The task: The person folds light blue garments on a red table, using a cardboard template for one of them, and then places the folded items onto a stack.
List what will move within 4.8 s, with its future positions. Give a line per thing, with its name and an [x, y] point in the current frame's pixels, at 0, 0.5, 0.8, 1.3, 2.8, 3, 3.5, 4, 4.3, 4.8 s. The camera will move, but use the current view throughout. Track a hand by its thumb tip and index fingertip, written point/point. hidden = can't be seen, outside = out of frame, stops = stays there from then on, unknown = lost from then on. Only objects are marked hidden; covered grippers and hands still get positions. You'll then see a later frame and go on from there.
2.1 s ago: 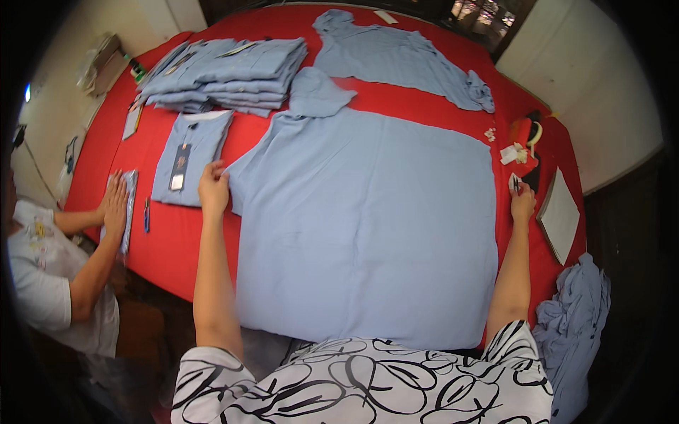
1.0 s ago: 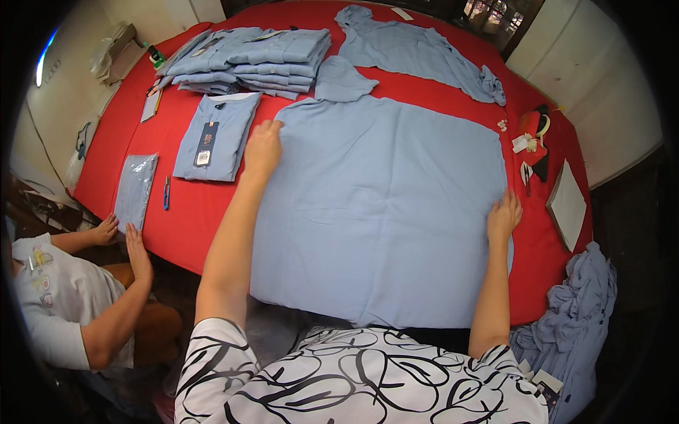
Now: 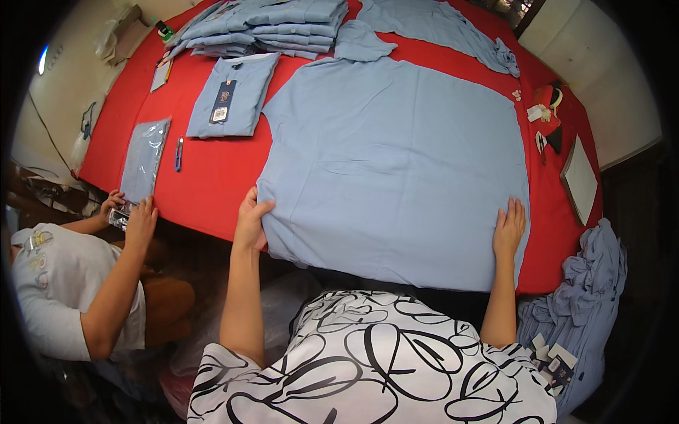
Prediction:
light blue shirt: [395, 164] [400, 170] [415, 179] [416, 171] [362, 200] [419, 162] [385, 179] [386, 172] stops
cardboard folding template: [579, 179] [579, 179] [579, 179] [579, 179] [395, 108] [323, 167] [311, 170] [311, 171] [307, 169] [306, 168]
left hand: [269, 201]/[268, 187] [250, 231]/[234, 229] [229, 223]/[224, 223] [266, 196]/[262, 178] [283, 166]/[270, 148] [262, 192]/[249, 183] [235, 203]/[233, 203] [288, 187]/[274, 173] [317, 186]/[292, 164] [316, 187]/[290, 164]
right hand: [502, 211]/[513, 199] [511, 260]/[522, 255] [497, 290]/[507, 292] [516, 264]/[526, 255] [497, 114]/[485, 92] [388, 129]/[377, 118] [367, 127]/[352, 120] [364, 130]/[350, 122] [360, 132]/[350, 122] [352, 139]/[348, 126]

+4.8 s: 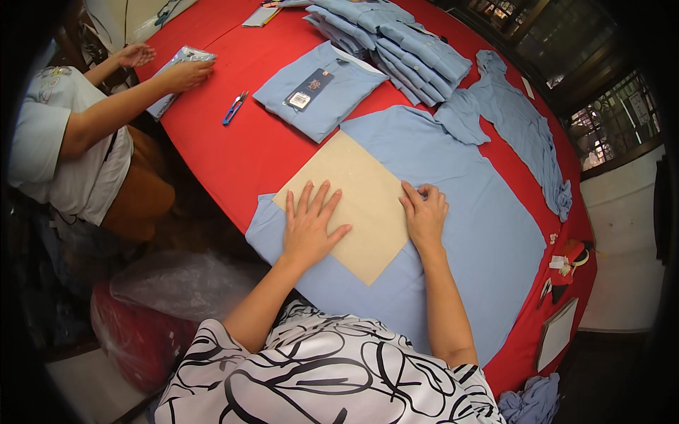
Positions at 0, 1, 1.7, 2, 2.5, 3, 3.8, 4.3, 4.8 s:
light blue shirt: [414, 244] [414, 244] [389, 249] [386, 262] [404, 276] [410, 285] [405, 286] [401, 278] [397, 278]
cardboard folding template: [350, 205] [346, 204] [309, 172] [303, 179] [318, 172] stops
left hand: [348, 227]/[338, 192] [350, 226]/[339, 186] [343, 219]/[339, 184] [325, 198]/[328, 165] [322, 200]/[343, 186] [313, 195]/[336, 180] [312, 190]/[334, 177] [305, 219]/[327, 198] [314, 228]/[323, 197]
right hand: [404, 200]/[407, 186] [405, 195]/[408, 181] [411, 162]/[411, 143] [333, 198]/[338, 170] [495, 269]/[493, 255] [480, 377]/[484, 372] [487, 334]/[500, 331] [365, 311]/[369, 292] [440, 339]/[438, 332]

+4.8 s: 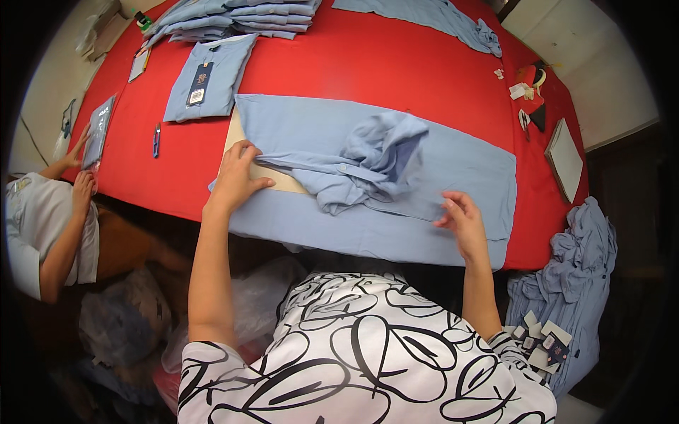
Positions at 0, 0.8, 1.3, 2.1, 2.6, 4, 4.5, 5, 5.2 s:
light blue shirt: [366, 180] [372, 181] [373, 183] [372, 184] [372, 178] [350, 183] [355, 161] [374, 163] [381, 161]
right hand: [442, 209]/[437, 203] [357, 304]/[333, 276] [435, 153]/[421, 135] [346, 202]/[342, 184] [414, 132]/[418, 119] [331, 192]/[314, 197] [410, 251]/[417, 236] [487, 237]/[485, 226] [510, 173]/[510, 166]

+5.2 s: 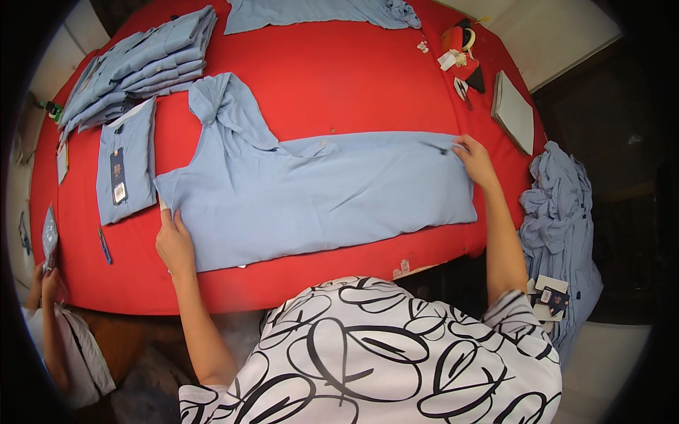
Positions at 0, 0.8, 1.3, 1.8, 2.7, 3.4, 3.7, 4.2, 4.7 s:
light blue shirt: [318, 193] [294, 198] [264, 204] [266, 205] [325, 195] [276, 190] [292, 202] [300, 200] [307, 204]
left hand: [176, 213]/[169, 211] [180, 212]/[171, 218] [181, 265]/[169, 267] [164, 270]/[163, 261] [196, 200]/[181, 185] [205, 211]/[197, 193] [206, 213]/[192, 199] [194, 216]/[187, 196] [243, 173]/[237, 178]
right hand: [458, 151]/[456, 143] [417, 153]/[422, 134] [243, 239]/[223, 211] [244, 238]/[223, 210] [444, 163]/[446, 148] [216, 83]/[215, 72] [230, 190]/[213, 190] [318, 263]/[296, 236] [328, 263]/[322, 245]

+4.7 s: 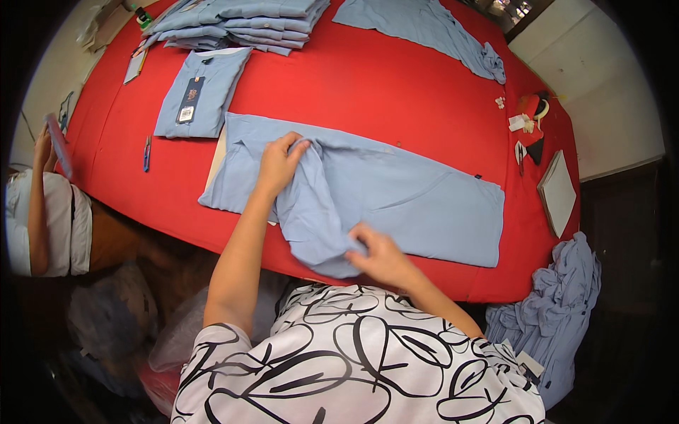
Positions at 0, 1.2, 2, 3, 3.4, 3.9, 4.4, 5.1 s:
light blue shirt: [355, 196] [373, 197] [340, 185] [342, 183] [338, 181] [269, 162] [296, 181] [369, 170]
left hand: [313, 145]/[304, 147] [400, 218]/[409, 188] [372, 194]/[367, 172] [400, 213]/[394, 174] [423, 223]/[403, 180] [219, 148]/[222, 146] [237, 174]/[227, 172] [350, 226]/[325, 201]
right hand: [350, 254]/[352, 236] [481, 243]/[496, 243] [424, 198]/[420, 194] [447, 168]/[447, 167] [434, 199]/[429, 195] [421, 181]/[378, 181] [362, 187]/[361, 168] [342, 146]/[351, 115]

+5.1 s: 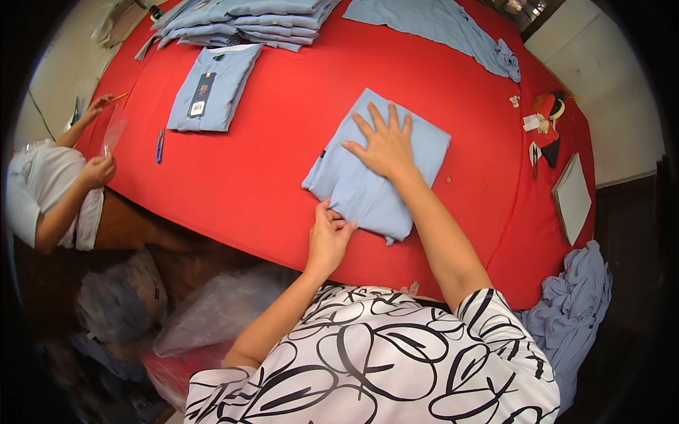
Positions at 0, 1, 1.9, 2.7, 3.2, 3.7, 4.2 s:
light blue shirt: [377, 166] [387, 155] [381, 154] [381, 158] [358, 195] [354, 192] [354, 187]
cardboard folding template: hidden hidden [364, 210] [371, 214] [372, 132] [362, 130] [366, 133]
left hand: [356, 221]/[332, 195] [331, 190]/[325, 193] [327, 179]/[318, 184] [328, 187]/[320, 171] [316, 115]/[318, 102] [334, 122]/[328, 118] [320, 132]/[330, 118]
right hand: [350, 141]/[360, 110] [417, 211]/[412, 211] [408, 206]/[411, 213] [423, 209]/[429, 196] [423, 142]/[421, 141] [388, 144]/[397, 123] [336, 175]/[346, 152]

